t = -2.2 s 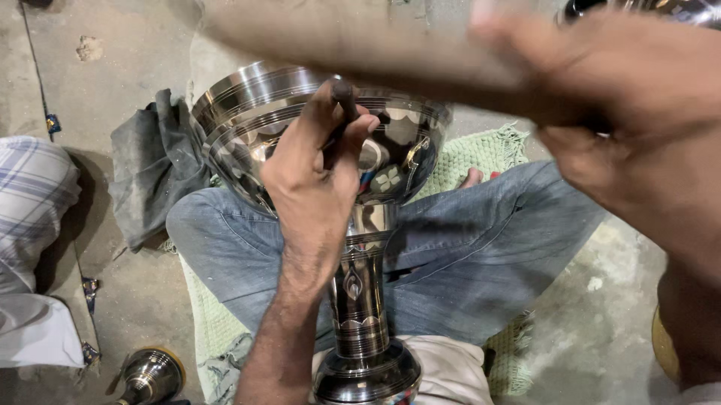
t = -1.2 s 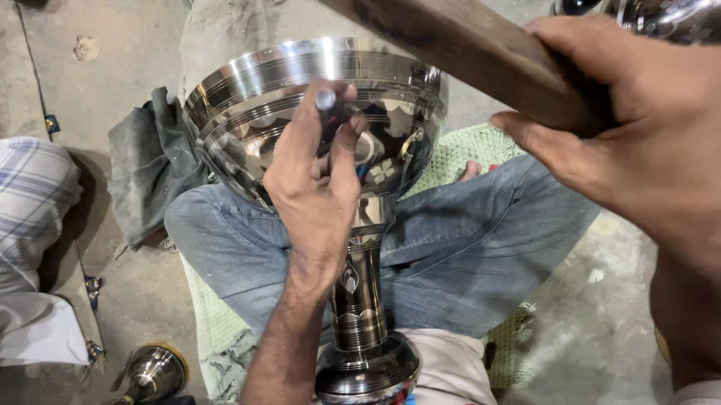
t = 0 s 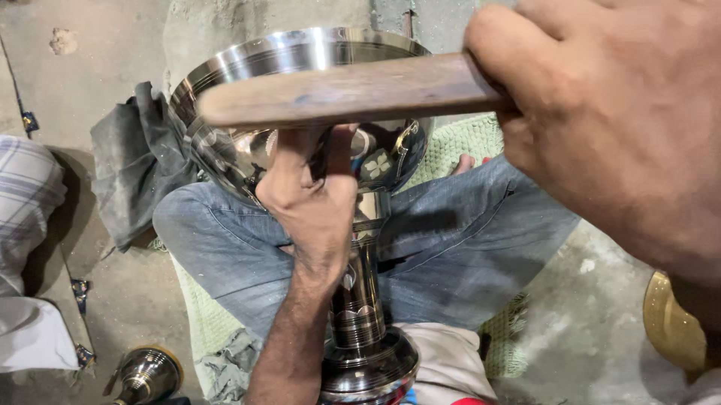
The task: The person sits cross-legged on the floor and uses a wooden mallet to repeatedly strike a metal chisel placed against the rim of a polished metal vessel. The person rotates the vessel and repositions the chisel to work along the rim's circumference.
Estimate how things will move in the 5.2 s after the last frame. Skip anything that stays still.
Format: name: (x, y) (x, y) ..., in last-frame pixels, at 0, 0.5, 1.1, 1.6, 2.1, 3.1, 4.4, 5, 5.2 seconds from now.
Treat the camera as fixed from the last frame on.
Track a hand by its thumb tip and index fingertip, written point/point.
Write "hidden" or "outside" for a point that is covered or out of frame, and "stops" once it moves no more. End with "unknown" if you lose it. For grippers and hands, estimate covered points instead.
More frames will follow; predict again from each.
wooden mallet stick: (372, 90) (323, 83) (396, 90) (384, 59) (416, 93) (503, 78) (511, 93) (565, 100) (573, 103)
metal chisel: (319, 141) (323, 145) (332, 144) (339, 116) (347, 134) (360, 112) (399, 114) (414, 120) (411, 129)
left hand: (333, 131)/(324, 121) (342, 134)/(330, 128) (351, 128)/(341, 115) (355, 128)/(339, 99) (366, 127)/(356, 112) (362, 124)/(356, 93) (393, 134)/(402, 107) (401, 137)/(416, 100) (399, 149)/(414, 114)
right hand: (491, 74)/(492, 60) (522, 67)/(519, 78) (523, 101)/(522, 79) (518, 108)/(519, 80) (524, 114)/(526, 89) (531, 121)/(531, 94) (528, 145)/(532, 133) (519, 164)/(533, 158) (510, 165)/(522, 168)

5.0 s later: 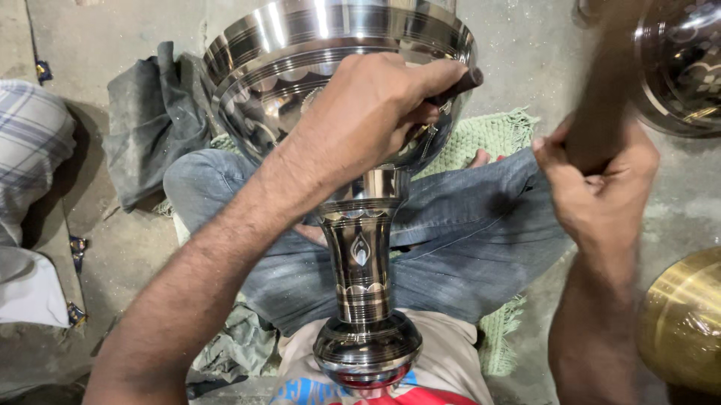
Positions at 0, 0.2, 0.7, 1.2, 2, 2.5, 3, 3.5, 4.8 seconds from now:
wooden mallet stick: (606, 84) (611, 91) (591, 119) (544, 138) (511, 121) (606, 132) (516, 159) (528, 207) (558, 214)
metal chisel: (453, 90) (448, 99) (448, 86) (452, 93) (457, 108) (464, 121) (464, 137) (459, 150) (456, 158)
left hand: (436, 108)/(459, 67) (433, 120)/(455, 82) (434, 108)/(458, 54) (430, 112)/(459, 67) (436, 124)/(463, 93) (435, 121)/(474, 100) (436, 143)/(466, 124) (439, 146)/(455, 138) (432, 159)/(468, 146)
right hand: (549, 148)/(565, 143) (537, 152)/(550, 155) (533, 184)/(565, 140) (532, 200)/(550, 169) (510, 210)/(521, 188) (490, 207)/(511, 206) (460, 221)/(476, 218) (439, 224)/(453, 230) (446, 235)/(465, 238)

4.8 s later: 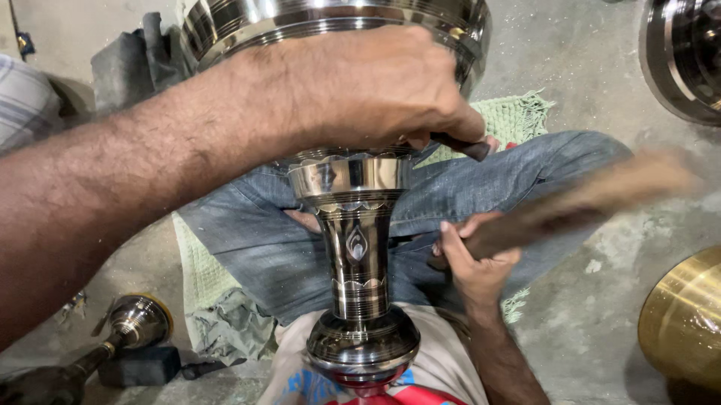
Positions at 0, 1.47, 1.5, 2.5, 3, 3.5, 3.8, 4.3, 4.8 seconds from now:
wooden mallet stick: (569, 205) (547, 158) (554, 155) (616, 177) (538, 157) (515, 182) (578, 203) (496, 184) (562, 174)
metal chisel: (460, 145) (474, 91) (474, 92) (469, 118) (465, 127) (460, 144) (456, 147) (455, 148) (459, 43)
left hand: (433, 146)/(474, 132) (454, 95)/(501, 60) (453, 93)/(501, 59) (439, 120)/(489, 98) (430, 125)/(462, 114) (425, 137)/(472, 128) (427, 142)/(463, 136) (425, 143)/(443, 135) (458, 53)/(487, 49)
right hand: (448, 226)/(468, 229) (479, 231)/(499, 213) (484, 232)/(502, 211) (490, 216)/(508, 216) (467, 205)/(482, 207) (438, 198)/(454, 200) (452, 194)/(473, 200) (429, 203)/(442, 207) (488, 206)/(505, 206)

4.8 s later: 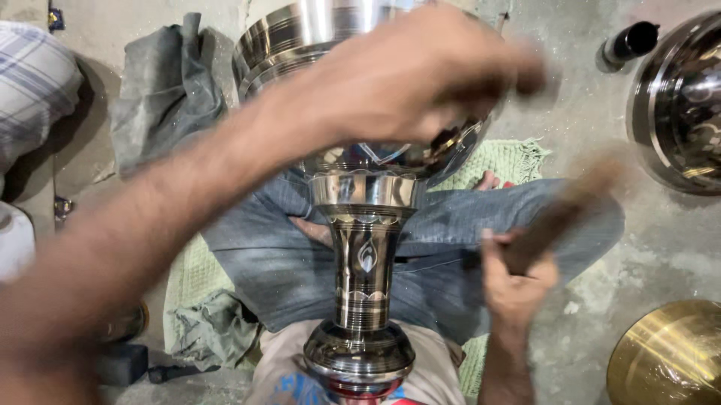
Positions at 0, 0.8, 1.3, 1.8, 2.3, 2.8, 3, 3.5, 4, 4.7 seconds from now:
wooden mallet stick: (560, 214) (629, 134) (616, 124) (545, 140) (653, 165) (536, 179) (538, 181) (593, 129) outside (513, 22)
metal chisel: (496, 85) (489, 78) (493, 89) (492, 92) (491, 114) (487, 125) (490, 115) (427, 53) (434, 58) (429, 53)
left hand: (494, 94)/(519, 94) (464, 95)/(510, 49) (451, 104)/(521, 60) (452, 106)/(515, 67) (441, 113)/(511, 97) (448, 122)/(492, 116) (458, 109)/(518, 105) (429, 68)/(454, 17) (425, 84)/(444, 19) (411, 89)/(440, 38)
right hand: (489, 236)/(505, 238) (540, 223)/(578, 189) (541, 204)/(580, 176) (517, 210)/(543, 180) (516, 211)/(555, 185) (487, 219)/(523, 194) (502, 228)/(533, 205) (548, 215)/(564, 190) (634, 72)/(666, 50) (611, 83)/(611, 61)

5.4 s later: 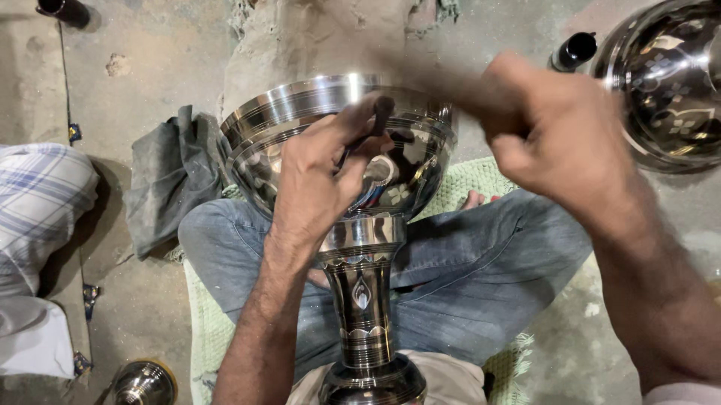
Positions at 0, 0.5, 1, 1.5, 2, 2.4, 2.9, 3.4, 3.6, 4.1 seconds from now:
wooden mallet stick: (422, 73) (430, 107) (461, 105) (401, 154) (423, 143) (408, 154) (427, 147) (461, 125) (509, 131) (463, 142)
metal chisel: (375, 121) (364, 146) (364, 146) (347, 189) (352, 183) (350, 188) (358, 178) (375, 151) (382, 146) (389, 155)
left hand: (363, 148)/(376, 109) (377, 148)/(377, 123) (372, 158)/(366, 132) (365, 167)/(360, 159) (365, 157)/(358, 157) (366, 167)/(365, 159) (378, 160)/(370, 149) (389, 162)/(379, 138) (394, 160)/(381, 136) (398, 163)/(395, 133)
right hand: (505, 123)/(488, 97) (524, 133)/(515, 116) (541, 159)/(529, 82) (538, 159)/(491, 125) (540, 148)/(486, 104) (549, 166)/(495, 115) (536, 164)/(485, 113) (534, 178)/(508, 119) (530, 165)/(513, 102) (527, 188)/(526, 126)

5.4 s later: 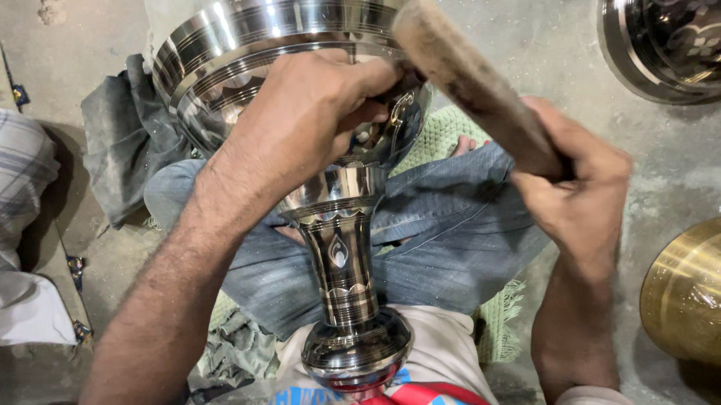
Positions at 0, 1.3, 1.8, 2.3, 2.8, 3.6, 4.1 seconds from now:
metal chisel: (400, 88) (256, 265) (264, 261) (273, 257) (252, 302) (254, 283) (290, 279)
large engraved polished metal vessel: (332, 186) (332, 186) (327, 177) (308, 176) (306, 185) (315, 179) (313, 186)
left hand: (379, 107)/(392, 77) (269, 248)/(265, 239) (258, 243)/(303, 228) (274, 244)/(300, 214) (215, 283)/(275, 252) (267, 285)/(280, 248) (307, 294)/(287, 237)
right hand: (514, 163)/(527, 97) (476, 280)/(489, 251) (376, 288)/(410, 227) (342, 308)/(346, 239) (334, 331)/(318, 252) (363, 291)/(352, 243) (359, 299)/(330, 266)

